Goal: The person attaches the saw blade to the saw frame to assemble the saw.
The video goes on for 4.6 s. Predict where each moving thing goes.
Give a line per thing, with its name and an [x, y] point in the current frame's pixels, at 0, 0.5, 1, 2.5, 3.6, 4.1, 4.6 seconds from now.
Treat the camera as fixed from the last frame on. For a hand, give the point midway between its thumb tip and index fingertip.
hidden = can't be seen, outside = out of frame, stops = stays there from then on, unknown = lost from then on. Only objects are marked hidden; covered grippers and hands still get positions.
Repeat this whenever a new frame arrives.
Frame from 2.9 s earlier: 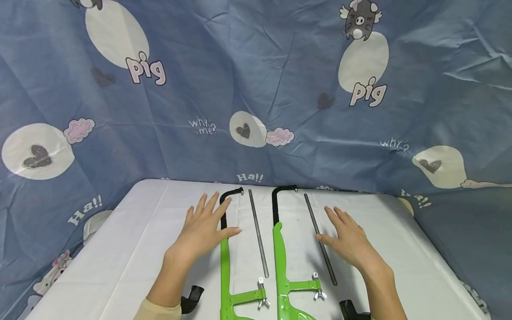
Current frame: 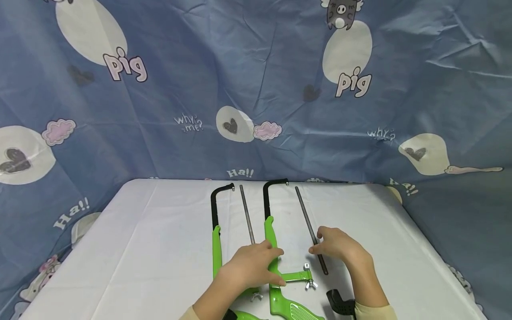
left hand: [279, 270] [281, 274] [278, 281] [277, 282] [277, 277] stops
right hand: [309, 245] [311, 252] [314, 259] [316, 261] [317, 256] [321, 255] [322, 253]

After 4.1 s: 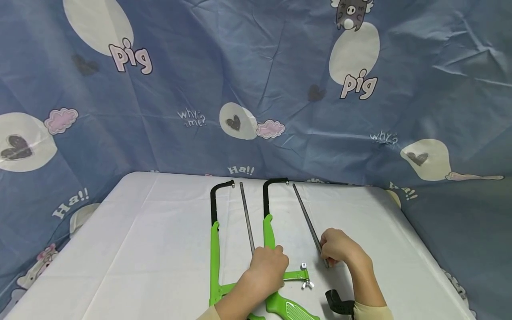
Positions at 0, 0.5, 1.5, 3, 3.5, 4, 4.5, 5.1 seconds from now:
thin gray saw blade: [310, 225] [310, 223] [309, 219] [304, 220] [302, 220] [299, 220] stops
right hand: [319, 255] [320, 253] [316, 246] [310, 247] [307, 249] [304, 249] stops

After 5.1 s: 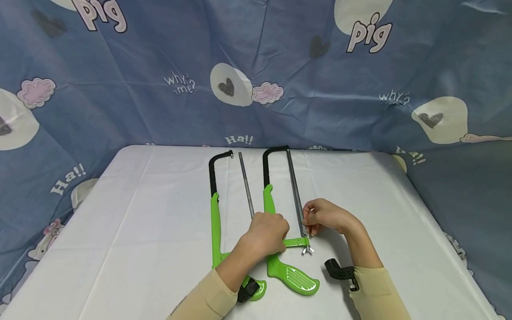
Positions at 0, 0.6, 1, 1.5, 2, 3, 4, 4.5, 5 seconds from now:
right hand: [300, 221] [299, 222] [298, 223] [299, 224] [302, 232] [302, 257] [306, 254] [305, 254] [301, 257]

